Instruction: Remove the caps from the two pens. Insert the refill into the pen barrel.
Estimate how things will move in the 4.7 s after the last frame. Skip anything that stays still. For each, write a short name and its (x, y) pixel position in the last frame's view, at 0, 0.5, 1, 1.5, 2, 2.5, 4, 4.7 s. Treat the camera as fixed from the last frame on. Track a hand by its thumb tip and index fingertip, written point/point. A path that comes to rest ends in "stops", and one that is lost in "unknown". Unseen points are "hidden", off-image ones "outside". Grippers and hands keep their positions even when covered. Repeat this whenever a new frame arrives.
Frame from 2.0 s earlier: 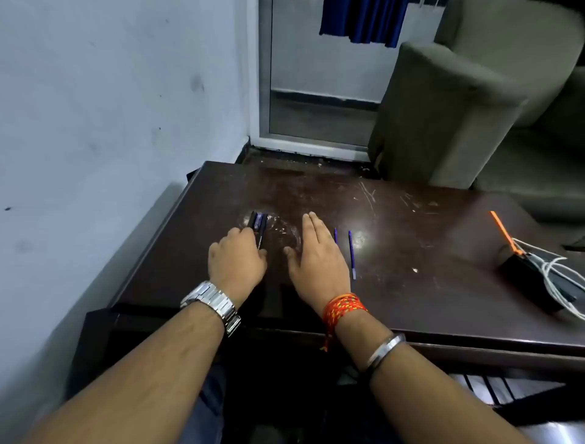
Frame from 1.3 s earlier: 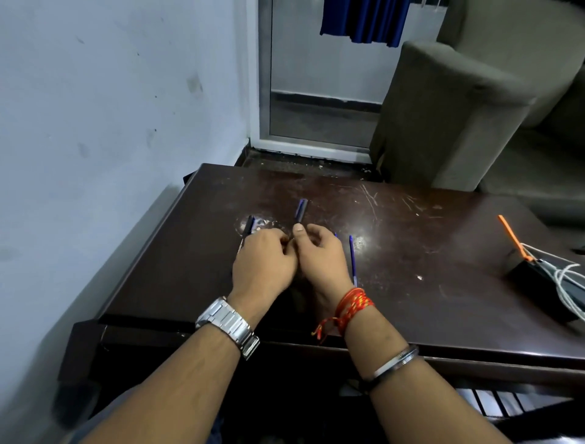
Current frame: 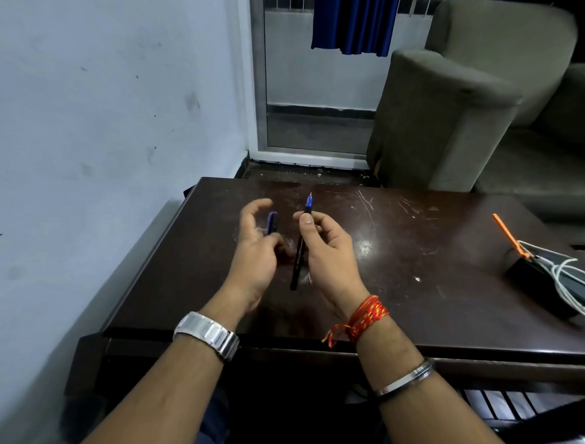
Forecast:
black pen barrel: (298, 264) (292, 251) (292, 251) (291, 249) stops
black pen grip with blue tip: (309, 202) (301, 201) (301, 204) stops
left hand: (274, 235)/(279, 206) (301, 245)/(303, 231) (303, 250)/(298, 236) (302, 251)/(303, 242) (298, 250)/(297, 236) (300, 250)/(304, 240) (295, 250)/(298, 235) (295, 250)/(300, 236)
right hand: (302, 217)/(292, 219) (293, 214)/(290, 216) (289, 211)/(296, 213) (290, 212)/(288, 218) (292, 199)/(294, 206) (297, 197)/(289, 205) (297, 213)/(299, 204) (298, 214)/(298, 203)

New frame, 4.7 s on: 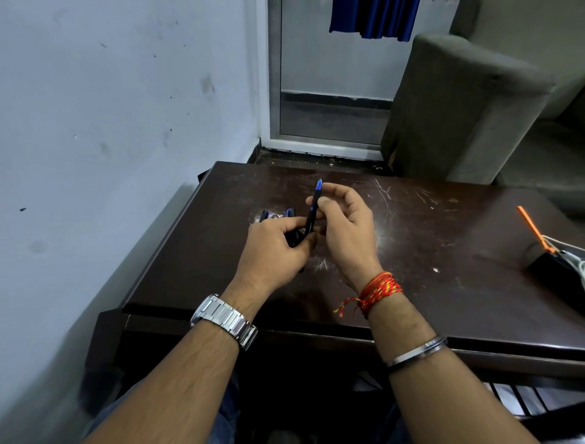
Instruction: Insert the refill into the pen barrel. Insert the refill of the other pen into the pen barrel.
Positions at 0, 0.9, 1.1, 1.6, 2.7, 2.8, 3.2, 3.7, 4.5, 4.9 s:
black pen barrel: (307, 233) (308, 232) (308, 233) (307, 233) (301, 233) (301, 234) (305, 243) (285, 229) (278, 242) (277, 241)
black pen cap with blue clip: (291, 218) (291, 218) (291, 217) (290, 217) (284, 218) (284, 218) (289, 225) (274, 232) hidden hidden
blue pen refill: hidden hidden hidden hidden (309, 202) (310, 202) (321, 208) (318, 215) (278, 230) (278, 230)
left hand: (314, 235)/(320, 221) (315, 234)/(314, 222) (315, 235)/(320, 221) (314, 235)/(318, 220) (311, 234)/(312, 225) (313, 236)/(312, 224) (315, 248)/(316, 241) (306, 227)/(304, 232) (273, 249)/(266, 246) (276, 245)/(268, 245)
right hand: (319, 198)/(319, 187) (313, 196)/(319, 187) (304, 205)/(318, 189) (305, 202)/(320, 196) (325, 210)/(311, 204) (310, 206)/(304, 208) (323, 194)/(320, 201) (322, 198)/(321, 205) (321, 207)/(320, 205) (321, 205)/(319, 207)

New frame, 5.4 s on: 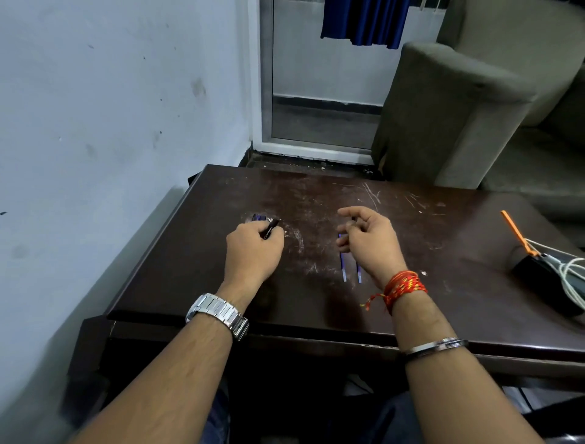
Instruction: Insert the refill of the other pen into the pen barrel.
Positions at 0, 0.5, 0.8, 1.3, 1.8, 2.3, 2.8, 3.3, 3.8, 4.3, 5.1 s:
black pen barrel: (269, 231) (287, 240) (290, 247) (301, 261) (298, 258) (298, 257) (297, 252) (296, 252) (298, 253) (297, 253) (293, 250)
black pen cap with blue clip: hidden (274, 222) (276, 225) (292, 234) (288, 232) (289, 231) (287, 227) (288, 229) (290, 232) (289, 231) (285, 227)
black pen grip with blue tip: hidden (355, 236) (352, 240) (371, 207) (355, 209) (350, 212) (351, 212) (343, 192) (336, 183) (324, 191) (311, 204)
blue pen refill: (342, 259) (342, 259) (341, 251) (340, 191) (326, 192) (308, 219) (307, 216) (309, 220) (311, 220) (307, 222) hidden
left hand: (275, 228)/(277, 246) (305, 236)/(298, 227) (309, 241)/(295, 229) (318, 254)/(311, 242) (312, 253)/(310, 240) (312, 252)/(310, 240) (308, 244)/(310, 235) (305, 247)/(306, 239) (307, 250)/(309, 240) (303, 251)/(306, 241) (299, 244)/(308, 231)
right hand: (351, 224)/(339, 213) (328, 255)/(343, 253) (341, 260)/(347, 252) (327, 208)/(357, 208) (318, 213)/(345, 215) (315, 211)/(338, 222) (315, 208)/(338, 222) (334, 196)/(329, 187) (332, 191)/(334, 179) (323, 199)/(324, 188) (310, 210)/(307, 202)

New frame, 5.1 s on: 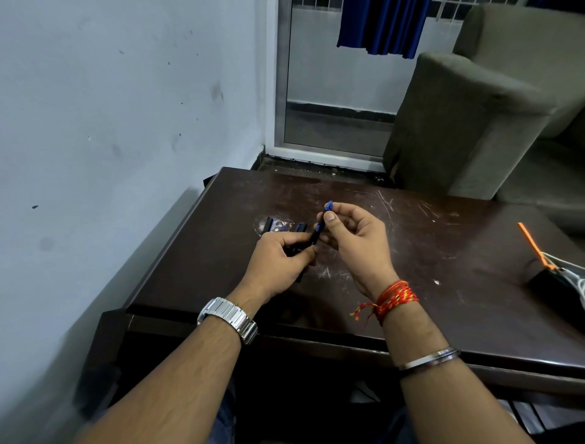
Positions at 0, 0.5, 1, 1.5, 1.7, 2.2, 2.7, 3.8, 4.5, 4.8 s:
black pen barrel: (308, 254) (305, 256) (306, 258) (307, 259) (306, 259) (302, 266) (308, 269) (310, 267) (320, 276) (316, 287)
black pen cap with blue clip: (301, 230) (298, 229) (296, 228) (300, 229) (298, 228) (294, 231) (294, 232) (298, 230) (285, 211) (281, 211)
black pen grip with blue tip: (327, 209) (323, 212) (322, 209) (325, 212) (323, 214) (319, 216) (319, 216) (320, 215) (313, 228) (303, 242)
left hand: (314, 248)/(323, 235) (315, 247)/(322, 237) (317, 248)/(318, 239) (321, 250)/(319, 239) (320, 250)/(317, 240) (326, 252)/(316, 238) (320, 251)/(314, 243) (318, 245)/(317, 241) (291, 229)/(304, 211) (292, 219)/(280, 193)
right hand: (327, 214)/(324, 207) (317, 217)/(321, 212) (308, 222)/(324, 209) (315, 218)/(314, 212) (310, 217)/(321, 221) (307, 221)/(317, 217) (305, 219)/(312, 218) (311, 215)/(315, 213) (302, 242)/(304, 241) (294, 259)/(299, 254)

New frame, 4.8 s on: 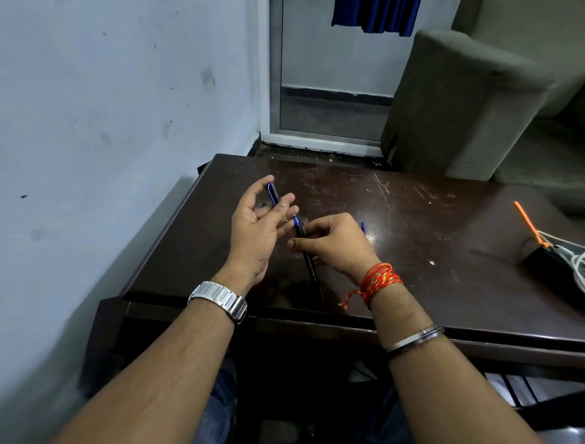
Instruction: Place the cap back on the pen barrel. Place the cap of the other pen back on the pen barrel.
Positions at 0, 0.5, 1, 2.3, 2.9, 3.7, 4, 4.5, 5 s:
black pen barrel: (311, 270) (311, 265) (322, 256) (329, 247) (349, 253) hidden hidden (356, 254) (356, 254)
black pen barrel: hidden hidden hidden hidden (256, 232) (303, 222) (324, 241) (305, 254) (296, 238)
black pen cap with blue clip: (274, 195) (286, 202) (314, 208) (330, 204) (347, 225) hidden hidden (354, 224) (354, 224)
black pen cap with blue clip: (262, 209) (262, 209) (262, 209) (262, 209) (262, 214) (316, 183) (321, 186) (299, 198) (291, 194)
left hand: (285, 203)/(273, 176) (302, 209)/(289, 187) (285, 193)/(296, 181) (320, 241)/(299, 224) (264, 234)/(264, 237) (302, 230)/(302, 230) (305, 228)/(311, 234) (293, 207)/(306, 206) (288, 201)/(297, 202)
right hand: (289, 243)/(293, 237) (285, 239)/(289, 234) (312, 188)/(299, 228) (320, 236)/(326, 240) (341, 244)/(357, 242) (313, 208)/(310, 221) (313, 211)/(305, 215) (294, 216)/(283, 219) (290, 210)/(278, 206)

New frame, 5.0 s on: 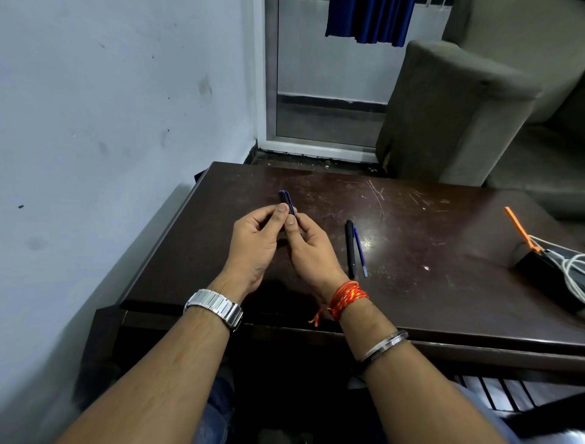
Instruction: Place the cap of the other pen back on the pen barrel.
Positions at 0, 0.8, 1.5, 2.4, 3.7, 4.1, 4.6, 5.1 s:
black pen barrel: (292, 245) (300, 235) (299, 238) (297, 253) stops
black pen cap with blue clip: (286, 202) (286, 240) (291, 241) (285, 241) stops
black pen grip with blue tip: hidden (317, 195) (316, 202) (312, 202) (306, 202) (308, 201) (312, 196) (334, 197)
left hand: (284, 209)/(293, 209) (310, 233)/(310, 244) (314, 234)/(312, 231) (309, 240)/(308, 228) (307, 240)/(309, 226) (309, 240)/(310, 227) (309, 241)/(310, 231) (310, 241)/(310, 232)
right hand: (286, 217)/(274, 214) (303, 208)/(307, 204) (308, 199)/(307, 207) (303, 208)/(313, 198) (307, 216)/(308, 197) (312, 214)/(311, 198) (305, 206)/(310, 195) (332, 198)/(334, 183)

